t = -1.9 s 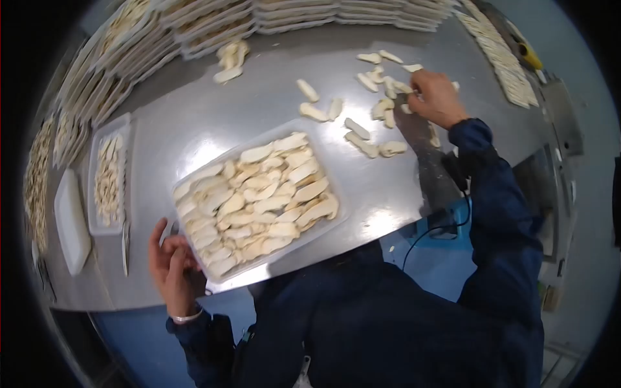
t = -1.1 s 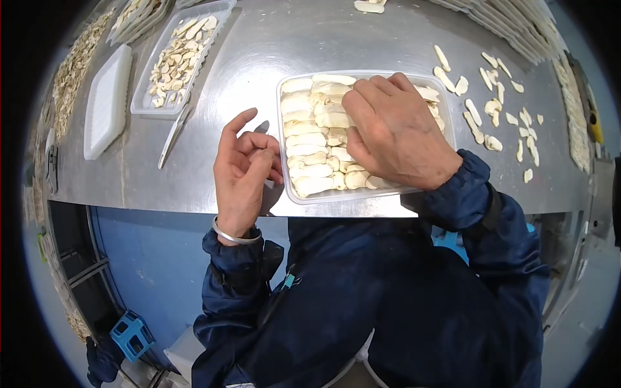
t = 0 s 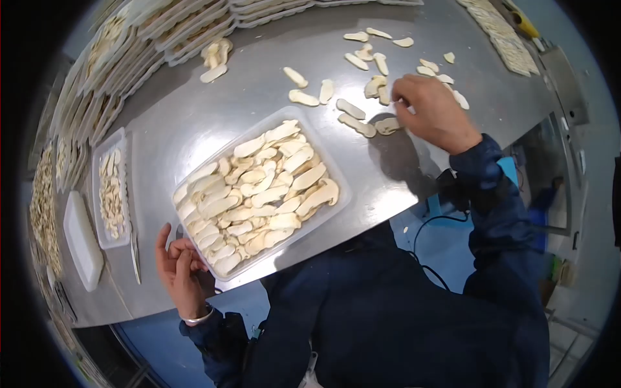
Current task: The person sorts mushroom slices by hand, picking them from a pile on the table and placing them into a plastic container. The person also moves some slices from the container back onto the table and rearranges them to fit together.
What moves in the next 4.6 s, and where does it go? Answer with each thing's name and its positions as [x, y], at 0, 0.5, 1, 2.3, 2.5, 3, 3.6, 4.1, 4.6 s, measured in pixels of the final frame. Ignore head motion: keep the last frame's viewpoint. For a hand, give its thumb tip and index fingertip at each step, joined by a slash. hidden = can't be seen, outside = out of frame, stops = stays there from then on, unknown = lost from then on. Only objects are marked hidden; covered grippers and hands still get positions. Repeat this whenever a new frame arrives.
long curved mushroom slice: [357, 125] [359, 124] [347, 144] [223, 214] [223, 213] [229, 213] stops
right hand: [401, 100]/[401, 100] [379, 137]/[383, 126] [361, 135]/[350, 126] [237, 215]/[228, 206] [239, 213]/[227, 206] [397, 94]/[392, 89] [474, 101]/[474, 96] [454, 104]/[451, 92] [418, 128]/[417, 120]

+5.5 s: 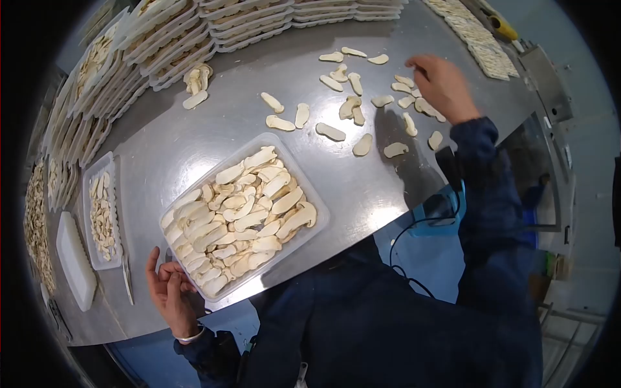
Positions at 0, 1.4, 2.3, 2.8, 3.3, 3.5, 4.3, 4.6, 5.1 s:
tapered mushroom slice: [378, 59] [378, 66] [377, 68] [225, 243] [206, 247] stops
greyish mushroom slice: [330, 132] [330, 132] [330, 132] [330, 132] [330, 132] [330, 132] [330, 132] [328, 132] [249, 228]
right hand: [419, 71]/[412, 63] [382, 73]/[386, 66] [383, 75]/[390, 68] [237, 246]/[224, 240] [219, 247]/[214, 244] [220, 250]/[206, 242] [353, 140]/[356, 132] [341, 141]/[345, 131] [264, 234]/[250, 225]

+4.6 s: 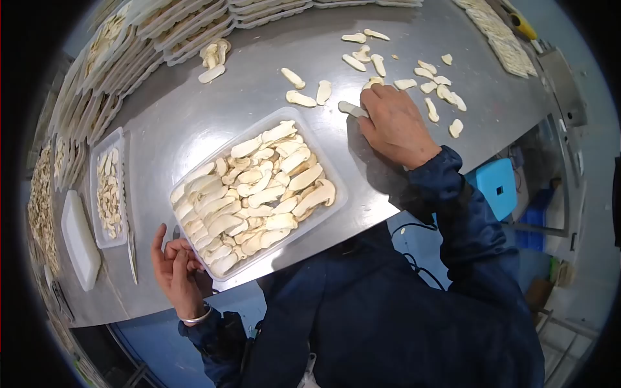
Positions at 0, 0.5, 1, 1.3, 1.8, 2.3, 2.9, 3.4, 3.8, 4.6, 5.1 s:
greyish mushroom slice: [353, 110] [266, 202] [229, 230] stops
broad ridged mushroom slice: [444, 92] [444, 92] [444, 92] [444, 92] [444, 92] [445, 92] [290, 196] [235, 247] stops
right hand: [366, 118]/[371, 109] [285, 207]/[270, 196] [244, 232]/[232, 225] [244, 232]/[229, 221] [471, 81]/[470, 81] [453, 100]/[456, 92] [314, 202]/[298, 182] [253, 254]/[233, 239] [253, 251]/[230, 237] [451, 86]/[447, 76] [439, 79]/[432, 71]

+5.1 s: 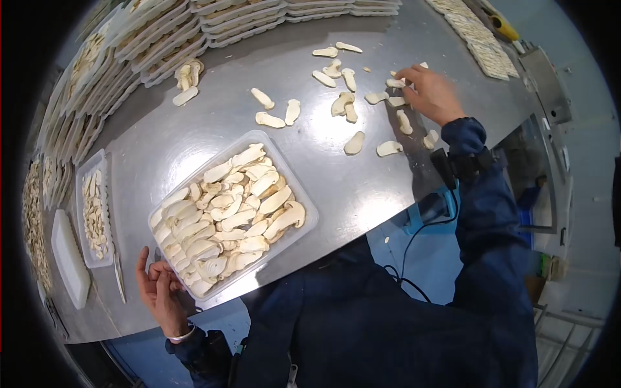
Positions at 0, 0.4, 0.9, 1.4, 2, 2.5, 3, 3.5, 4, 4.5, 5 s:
short wide mushroom slice: [389, 148] [389, 148] [389, 148] [389, 148] [389, 148] [389, 148] [389, 148] [389, 145] [255, 154] [196, 177] [196, 179]
small narrow mushroom slice: [349, 80] [349, 80] [348, 75] [354, 80] [268, 192] [217, 275] stops
right hand: [411, 88]/[405, 80] [393, 82]/[393, 75] [357, 78]/[365, 75] [365, 85]/[368, 77] [285, 198]/[272, 187] [231, 277]/[222, 271] [376, 98]/[373, 90] [399, 151]/[396, 137] [263, 164]/[260, 145] [196, 185]/[196, 171] [194, 179]/[187, 165]

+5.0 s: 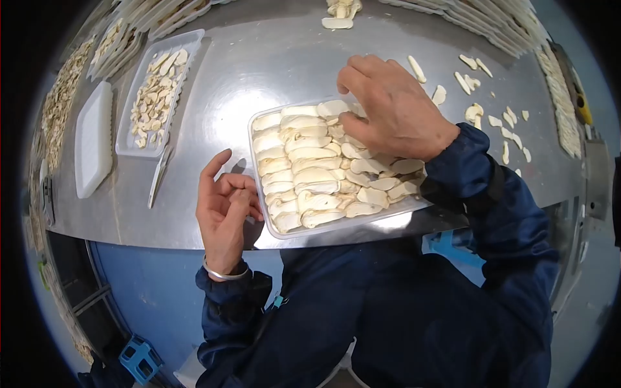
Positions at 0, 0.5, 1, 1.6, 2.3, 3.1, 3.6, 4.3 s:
long straight mushroom slice: [416, 69] [418, 70] [428, 74] [400, 84] [337, 117] stops
thick curved mushroom slice: [420, 92] [420, 92] [420, 92] [420, 92] [420, 92] [416, 91] [345, 128] [339, 129]
right hand: [355, 106]/[356, 89] [429, 68]/[415, 58] [438, 80]/[442, 72] [415, 92]/[419, 80] [354, 124]/[353, 109] [430, 98]/[436, 91] [373, 137]/[371, 124] [391, 109]/[392, 97]

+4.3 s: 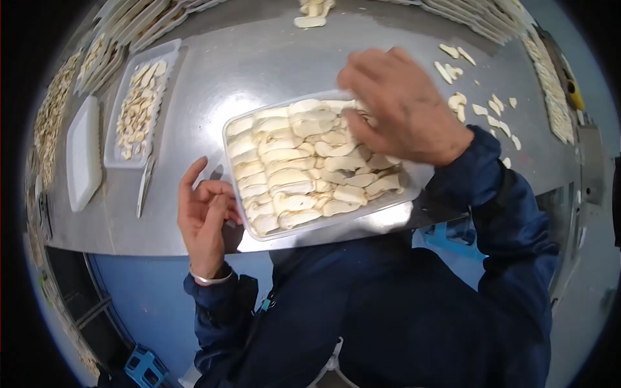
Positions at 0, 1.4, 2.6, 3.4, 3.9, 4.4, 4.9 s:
round-capped mushroom slice: [449, 50] [430, 49] [316, 140] stops
flat oval mushroom slice: [421, 86] [421, 86] [421, 86] [421, 88] [319, 152] stops
right hand: [360, 103]/[359, 90] [437, 59]/[442, 51] [453, 77]/[444, 69] [424, 94]/[433, 88] [337, 160]/[337, 147] [366, 140]/[368, 117] [469, 59]/[472, 55]

